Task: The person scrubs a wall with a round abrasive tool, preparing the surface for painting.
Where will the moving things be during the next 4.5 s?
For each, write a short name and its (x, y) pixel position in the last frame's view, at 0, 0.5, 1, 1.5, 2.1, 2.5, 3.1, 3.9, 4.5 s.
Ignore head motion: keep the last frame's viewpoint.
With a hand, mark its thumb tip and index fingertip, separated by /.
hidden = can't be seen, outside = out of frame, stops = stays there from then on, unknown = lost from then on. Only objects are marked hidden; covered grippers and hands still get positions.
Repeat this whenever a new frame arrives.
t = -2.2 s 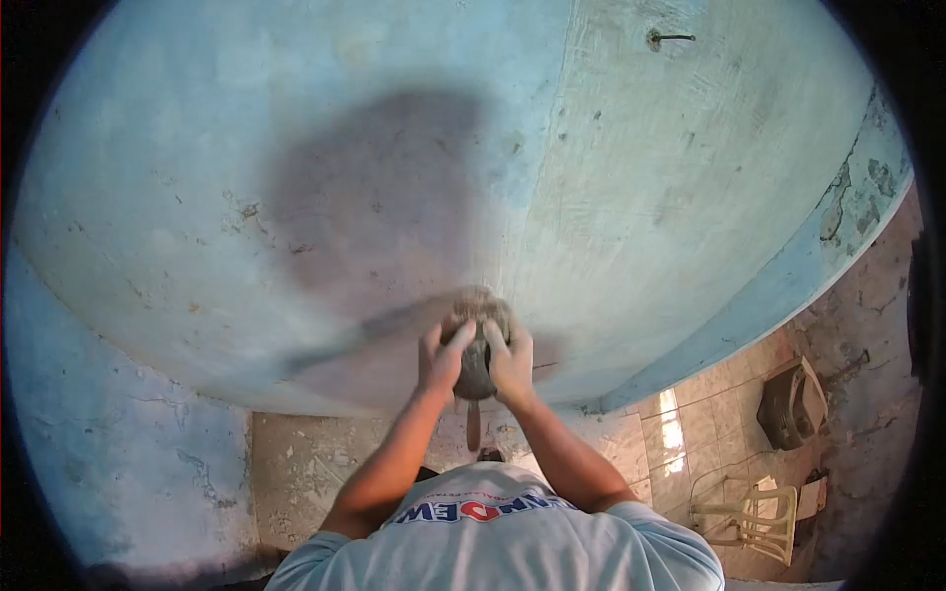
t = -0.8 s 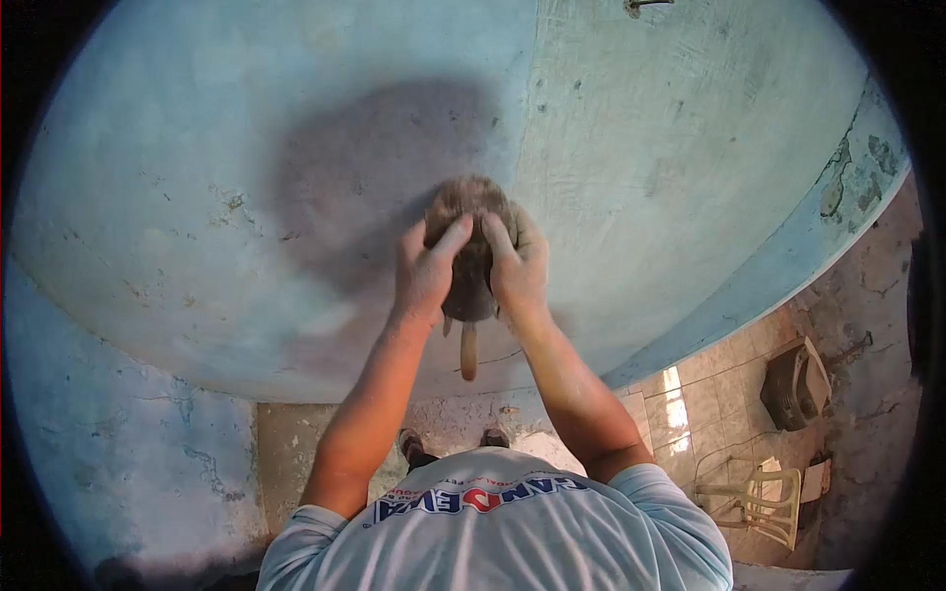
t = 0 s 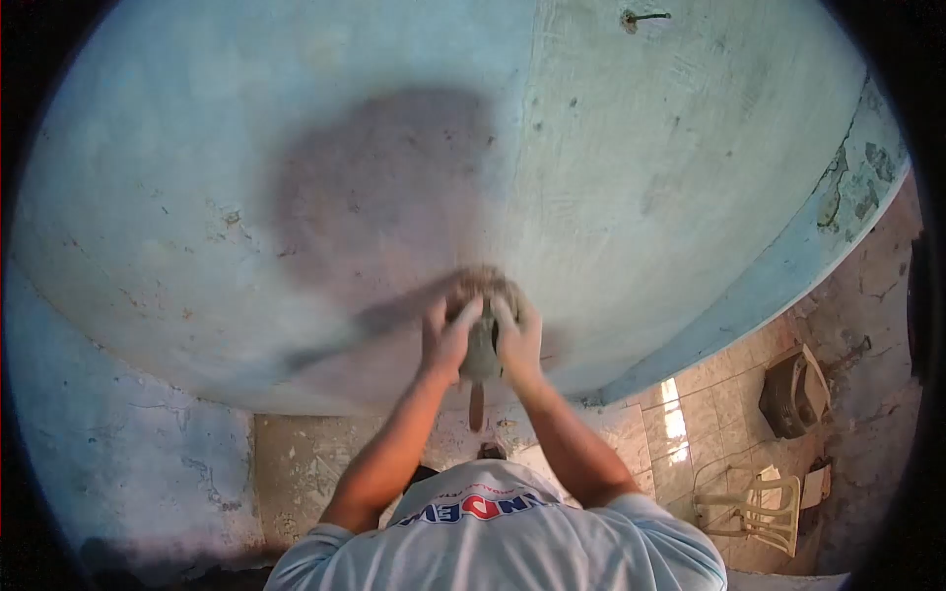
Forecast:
oval gray scrubbing stone with wooden-handled tool: (482, 325) (490, 323) (497, 316) (497, 305) (502, 255) (509, 296) (511, 324) (499, 315) (454, 290)
left hand: (478, 298)/(478, 293) (482, 296)/(483, 288) (494, 291)/(497, 287) (494, 277)/(495, 272) (502, 224)/(507, 228) (502, 271)/(502, 269) (511, 290)/(511, 292) (490, 306)/(489, 296) (442, 275)/(448, 279)
right hand: (497, 300)/(490, 285) (506, 296)/(497, 287) (514, 292)/(507, 277) (516, 277)/(508, 270) (522, 227)/(513, 225) (525, 266)/(516, 260) (527, 296)/(519, 292) (514, 290)/(510, 293) (469, 280)/(465, 276)

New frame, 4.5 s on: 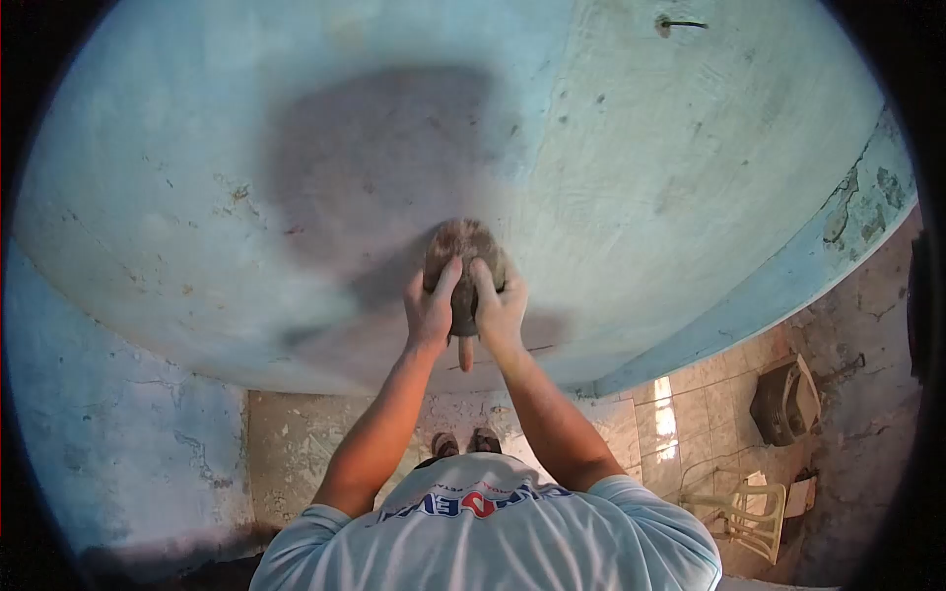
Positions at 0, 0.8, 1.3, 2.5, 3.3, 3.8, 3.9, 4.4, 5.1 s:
oval gray scrubbing stone with wooden-handled tool: (464, 276) (462, 341) (464, 340) (466, 345) (464, 266) (465, 320) (461, 263) (460, 315) (454, 267)
left hand: (453, 260)/(459, 265) (456, 329)/(458, 324) (456, 328)/(460, 319) (459, 327)/(464, 321) (450, 249)/(456, 246) (455, 299)/(458, 288) (446, 243)/(453, 242) (450, 298)/(455, 292) (440, 251)/(448, 249)
right hand: (480, 267)/(476, 263) (476, 324)/(474, 313) (479, 323)/(476, 314) (480, 332)/(475, 324) (481, 251)/(479, 242) (481, 302)/(479, 288) (478, 245)/(474, 237) (477, 298)/(475, 287) (471, 253)/(469, 242)

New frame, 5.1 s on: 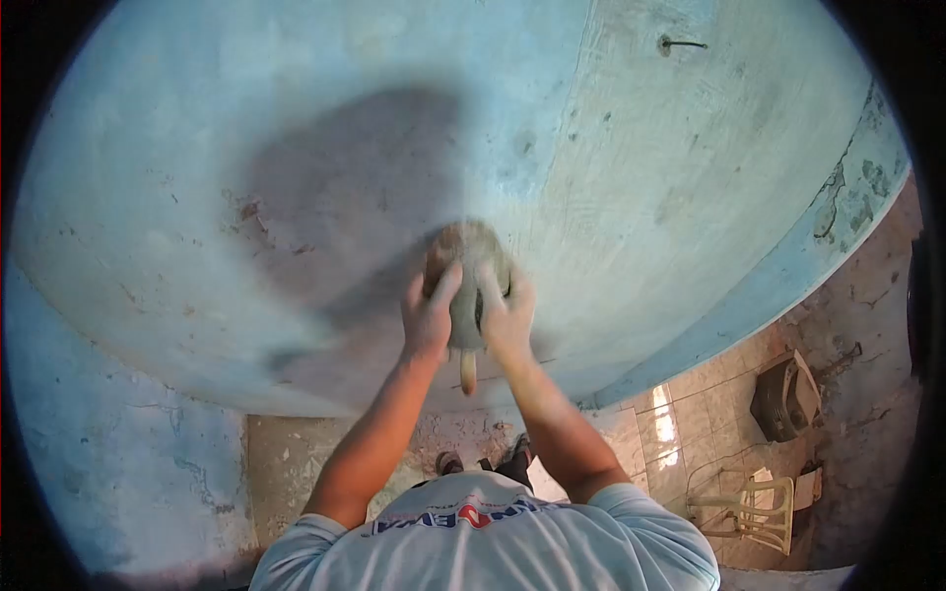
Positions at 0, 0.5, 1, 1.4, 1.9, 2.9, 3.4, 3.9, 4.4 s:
oval gray scrubbing stone with wooden-handled tool: (467, 284) (465, 298) (461, 324) (463, 342) (464, 321) (473, 343) (470, 242) (474, 253) (475, 243)
left hand: (454, 268)/(460, 266) (452, 285)/(456, 279) (450, 303)/(453, 297) (453, 327)/(455, 322) (453, 299)/(455, 290) (465, 330)/(470, 329) (455, 218)/(465, 218) (462, 238)/(472, 234) (460, 218)/(471, 216)
right hand: (484, 269)/(480, 259) (480, 284)/(479, 276) (477, 304)/(474, 293) (478, 328)/(475, 315) (482, 299)/(480, 284) (487, 331)/(480, 326) (491, 220)/(485, 214) (499, 240)/(491, 234) (491, 222)/(489, 215)

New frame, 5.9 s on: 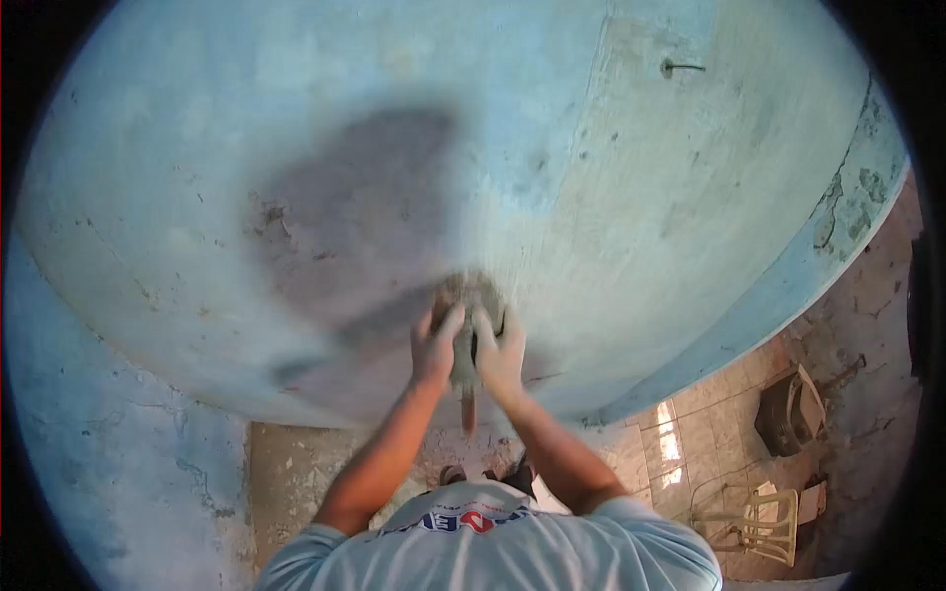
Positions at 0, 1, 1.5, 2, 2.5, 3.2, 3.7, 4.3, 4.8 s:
oval gray scrubbing stone with wooden-handled tool: (469, 327) (470, 348) (472, 344) (474, 337) (480, 334) (479, 276) (480, 285) (466, 310) (464, 339)
left hand: (458, 307)/(463, 303) (461, 332)/(466, 326) (464, 320)/(467, 310) (467, 318)/(472, 313) (471, 315)/(476, 311) (470, 256)/(477, 251) (468, 259)/(476, 254) (455, 296)/(459, 293) (455, 322)/(462, 314)
right hand: (483, 312)/(483, 302) (485, 336)/(485, 327) (487, 323)/(487, 313) (490, 323)/(489, 311) (496, 314)/(496, 301) (498, 262)/(496, 246) (497, 267)/(497, 258) (479, 301)/(482, 289) (478, 329)/(483, 314)

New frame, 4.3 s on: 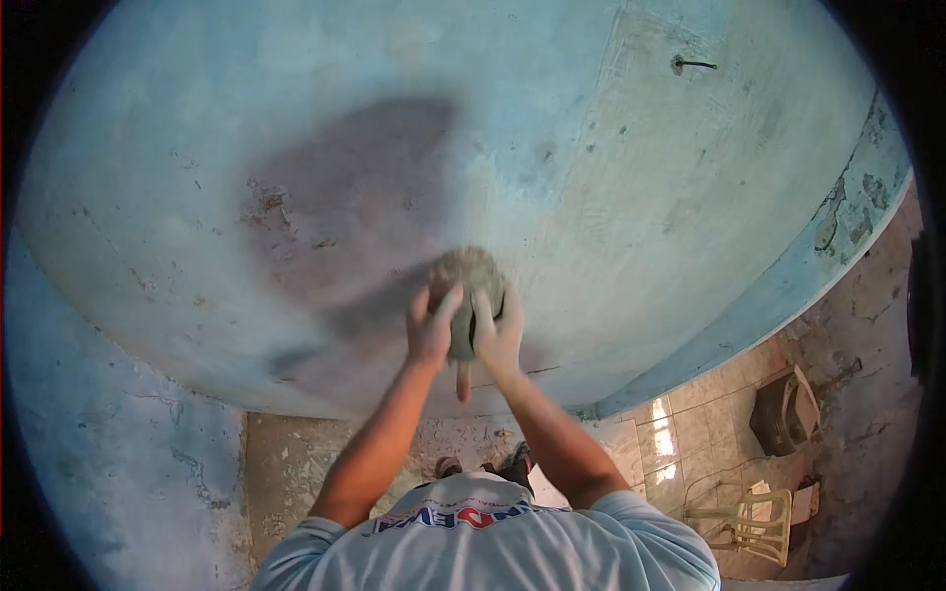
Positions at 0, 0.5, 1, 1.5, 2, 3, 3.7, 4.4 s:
oval gray scrubbing stone with wooden-handled tool: (467, 301) (465, 330) (464, 335) (466, 330) (468, 322) (463, 332) (472, 339) (458, 332)
left hand: (456, 287)/(460, 284) (455, 313)/(463, 305) (455, 317)/(459, 310) (455, 295)/(460, 290) (457, 299)/(463, 290) (453, 327)/(457, 317) (463, 333)/(460, 317) (453, 343)/(460, 333)
right hand: (481, 292)/(484, 280) (479, 321)/(484, 305) (481, 324)/(479, 314) (479, 315)/(487, 291) (485, 306)/(485, 287) (476, 364)/(475, 350) (472, 379)/(483, 349) (454, 369)/(503, 335)

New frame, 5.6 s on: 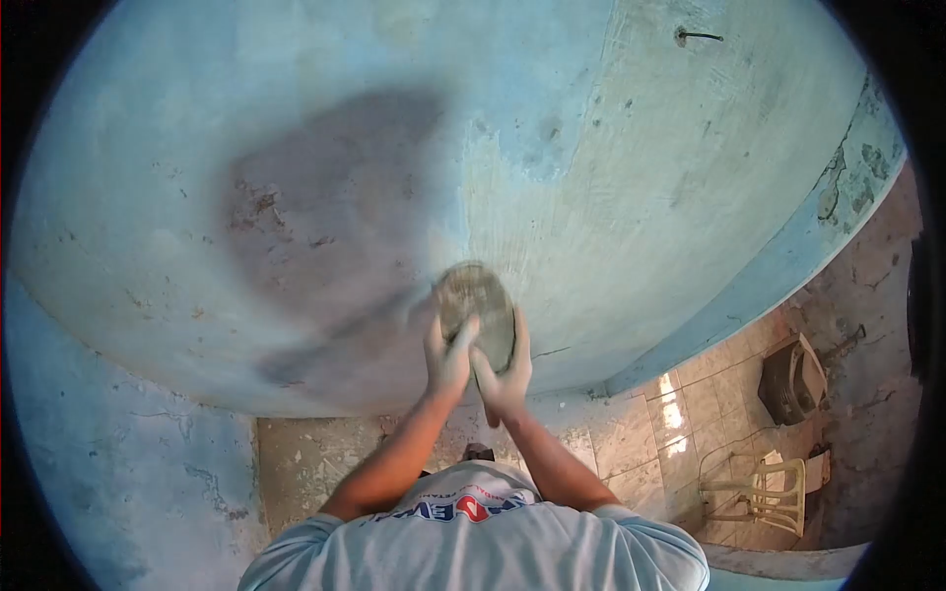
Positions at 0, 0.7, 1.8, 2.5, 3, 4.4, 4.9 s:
oval gray scrubbing stone with wooden-handled tool: (476, 318) (471, 250) (476, 269) (474, 319) (471, 328) (471, 298) (468, 282)
left hand: (473, 316)/(465, 295) (458, 244)/(456, 226) (464, 259)/(461, 243) (464, 309)/(462, 295) (464, 313)/(458, 296) (464, 290)/(459, 281) (456, 271)/(452, 258)
right hand: (477, 351)/(521, 308) (468, 288)/(519, 237) (476, 305)/(526, 254) (477, 347)/(518, 306) (470, 359)/(509, 317) (471, 335)/(517, 289) (470, 318)/(518, 268)

